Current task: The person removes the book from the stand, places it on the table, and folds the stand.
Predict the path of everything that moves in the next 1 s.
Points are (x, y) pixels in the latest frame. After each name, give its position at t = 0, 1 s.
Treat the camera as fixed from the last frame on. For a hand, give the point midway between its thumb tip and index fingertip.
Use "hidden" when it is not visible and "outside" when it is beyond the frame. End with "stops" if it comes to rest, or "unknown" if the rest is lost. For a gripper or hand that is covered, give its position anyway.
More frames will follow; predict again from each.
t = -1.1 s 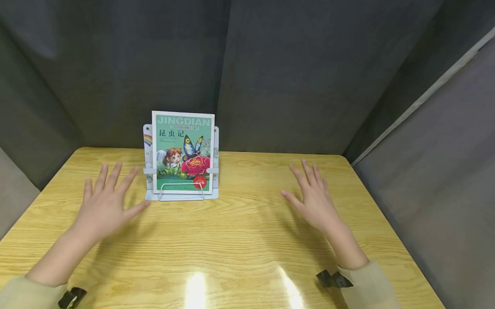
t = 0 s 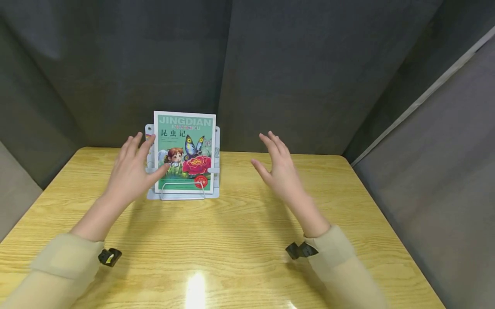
right hand: (263, 149) (235, 146)

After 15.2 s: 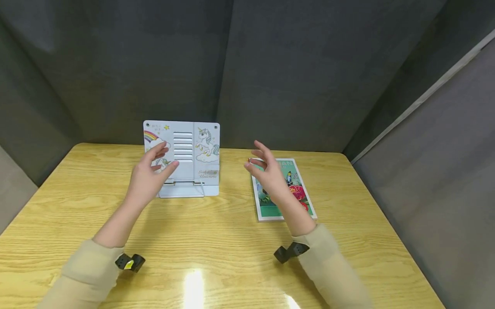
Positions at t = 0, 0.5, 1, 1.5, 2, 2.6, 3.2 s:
left hand: (182, 152) (162, 150) (154, 151) (154, 152) (159, 151) stops
right hand: (257, 153) (246, 152) (234, 154) (229, 154) (226, 153) stops

